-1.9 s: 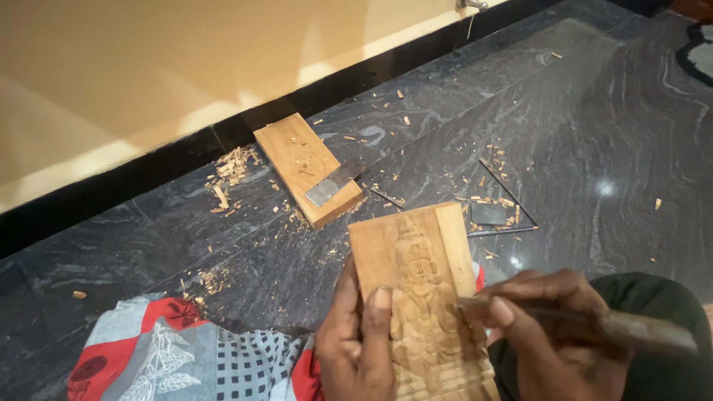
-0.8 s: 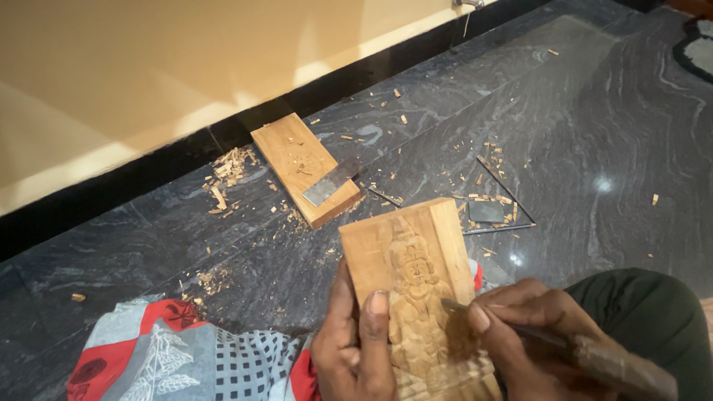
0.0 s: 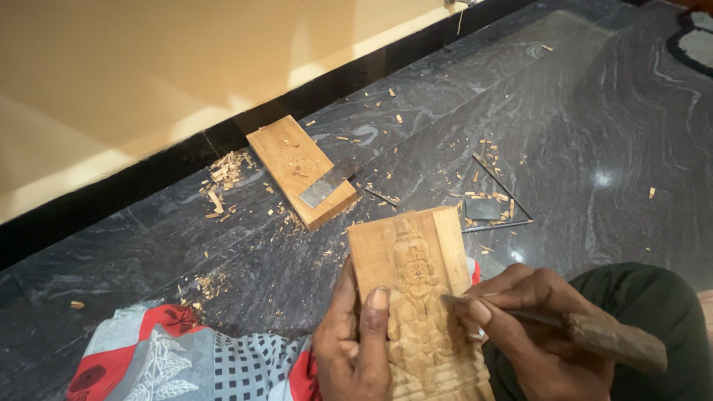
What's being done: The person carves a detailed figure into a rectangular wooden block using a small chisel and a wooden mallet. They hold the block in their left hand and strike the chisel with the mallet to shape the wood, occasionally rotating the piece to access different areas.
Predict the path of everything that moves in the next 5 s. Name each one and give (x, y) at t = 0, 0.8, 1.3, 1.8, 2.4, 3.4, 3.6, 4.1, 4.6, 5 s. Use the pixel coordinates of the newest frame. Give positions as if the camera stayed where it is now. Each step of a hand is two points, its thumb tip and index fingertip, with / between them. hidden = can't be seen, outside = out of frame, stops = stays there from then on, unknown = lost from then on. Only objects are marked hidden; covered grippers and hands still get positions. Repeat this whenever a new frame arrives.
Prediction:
small chisel with wooden handle: (555, 323) (593, 305) (591, 295) (611, 305) (549, 300) (532, 309) (523, 309) (528, 300) (525, 296) (519, 285)
left hand: (376, 293)/(363, 248) (361, 279)/(379, 255) (363, 281)/(376, 245) (362, 287)/(364, 242) (377, 288)/(379, 247) (375, 286)/(377, 246) (377, 283)/(373, 244) (374, 286)/(371, 248) (378, 284)/(374, 246) (382, 286)/(376, 248)
right hand: (484, 311)/(490, 314) (537, 297)/(537, 297) (556, 278)/(538, 255) (573, 295)/(554, 267) (493, 312)/(493, 300) (472, 310)/(475, 300) (464, 314)/(466, 303) (472, 303)/(472, 295) (472, 300)/(473, 292) (469, 295)/(468, 289)

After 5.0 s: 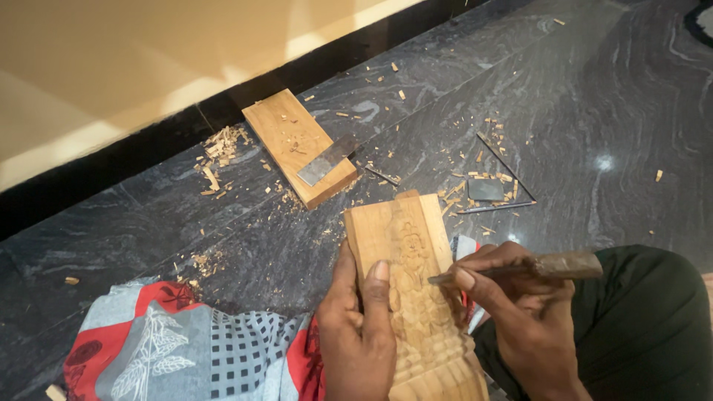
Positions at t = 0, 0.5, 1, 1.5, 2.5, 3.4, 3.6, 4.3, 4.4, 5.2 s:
carved wooden block with figure: (414, 299) (408, 288) (410, 289) (409, 291) (410, 286) (406, 286) (405, 286) (410, 282) (411, 283) (415, 278)
small chisel with wooden handle: (519, 268) (533, 272) (522, 281) (514, 302) (530, 294) (509, 299) (505, 294) (546, 274) (550, 290) (541, 306)
left hand: (377, 268)/(372, 229) (362, 266)/(345, 227) (366, 267)/(346, 226) (363, 267)/(348, 227) (362, 265)/(353, 227) (361, 265)/(348, 226) (358, 266)/(344, 225) (363, 265)/(357, 224) (364, 265)/(354, 224) (372, 271)/(351, 225)
right hand: (467, 278)/(466, 272) (483, 272)/(479, 268) (467, 280)/(470, 270) (450, 294)/(460, 284) (483, 285)/(479, 276) (463, 287)/(465, 288) (462, 285)/(459, 289) (531, 278)/(531, 271) (509, 285)/(505, 286) (486, 281)/(488, 286)

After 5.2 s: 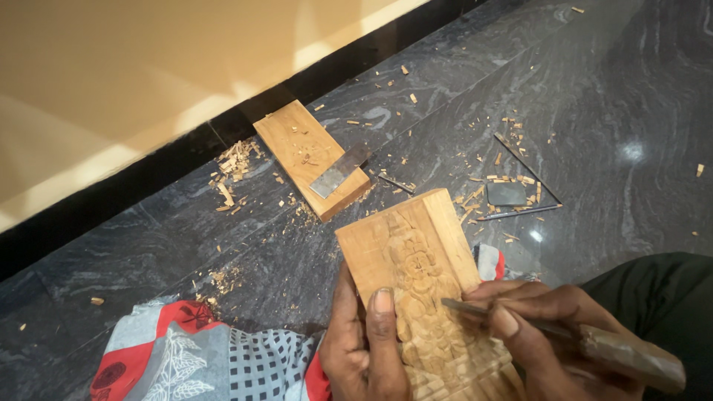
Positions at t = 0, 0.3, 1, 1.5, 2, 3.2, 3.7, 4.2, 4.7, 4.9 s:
small chisel with wooden handle: (563, 333) (560, 330) (544, 312) (543, 312) (537, 302) (554, 316) (555, 311) (576, 314) (504, 354) (596, 303)
left hand: (379, 297)/(357, 246) (378, 297)/(358, 248) (380, 294)/(359, 246) (382, 299)/(352, 251) (381, 299)/(347, 254) (381, 300)/(362, 250) (387, 301)/(365, 249) (402, 317)/(362, 264) (397, 311)/(370, 258) (387, 304)/(370, 255)
right hand: (502, 304)/(504, 311) (503, 306)/(503, 312) (490, 298)/(492, 304) (490, 296)/(488, 302) (486, 297)/(487, 301) (495, 298)/(498, 306) (499, 293)/(503, 300) (512, 298)/(513, 301) (468, 320)/(470, 310) (528, 286)/(523, 279)

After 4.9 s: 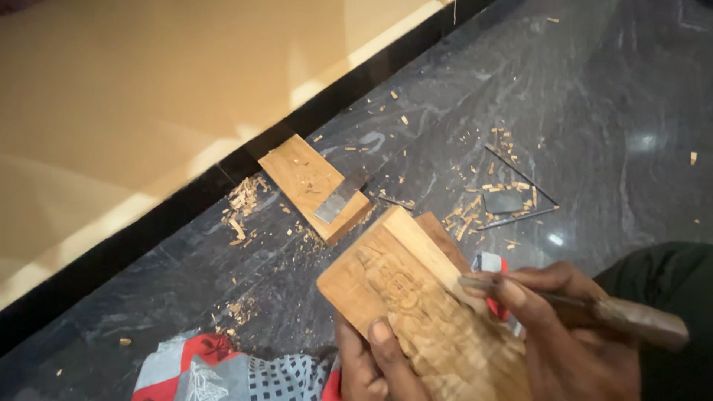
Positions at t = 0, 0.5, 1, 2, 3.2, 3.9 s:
carved wooden block with figure: (421, 317) (421, 316) (422, 317) (422, 321) (420, 323) (392, 324)
small chisel with wooden handle: (574, 305) (563, 352) (554, 352) (541, 328) (586, 334) (540, 289)
left hand: (373, 321)/(358, 275) (373, 321)/(356, 277) (375, 324)/(354, 280) (384, 335)/(341, 290) (367, 321)/(353, 273) (339, 314)/(328, 272)
right hand: (510, 293)/(505, 287) (505, 320)/(498, 328) (507, 315)/(502, 318) (499, 315)/(485, 331) (532, 301)/(497, 288) (543, 310)/(525, 254)

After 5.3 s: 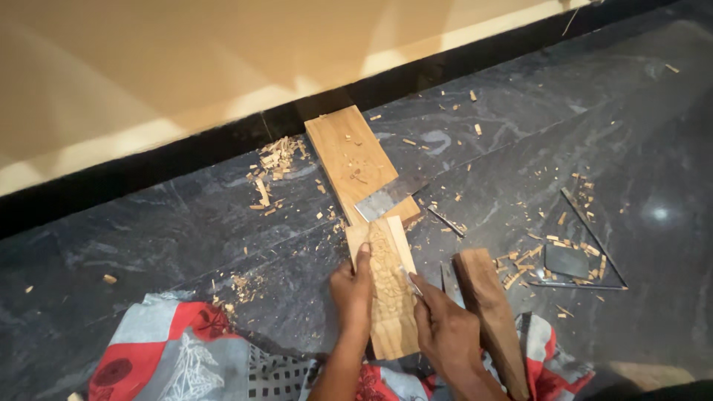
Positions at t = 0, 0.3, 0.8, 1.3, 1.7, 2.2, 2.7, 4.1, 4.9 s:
small chisel with wooden handle: (417, 290) (413, 285) (399, 277) (397, 270) stops
right hand: (421, 303)/(417, 277) (420, 299)/(416, 272) (415, 301)/(403, 270) (410, 295)/(399, 268) (415, 292)/(400, 268) (408, 292)/(397, 268) (407, 296)/(399, 272) (393, 300)/(399, 265) (415, 292)/(405, 272)

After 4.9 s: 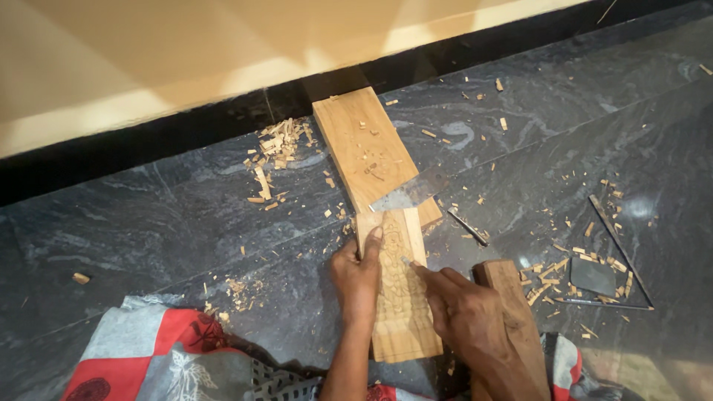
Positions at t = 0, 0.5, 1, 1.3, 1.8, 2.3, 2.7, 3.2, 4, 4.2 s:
small chisel with wooden handle: (411, 265) (412, 262) (417, 258) (438, 274) (414, 264) (414, 263) (413, 261) (414, 259) (424, 264) (420, 262)
right hand: (432, 291)/(422, 269) (438, 279)/(421, 267) (439, 270)/(412, 255) (447, 286)/(440, 262) (434, 288)/(422, 266) (433, 285)/(421, 264) (433, 285)/(421, 264) (434, 273)/(418, 256) (441, 287)/(431, 260) (445, 289)/(430, 263)

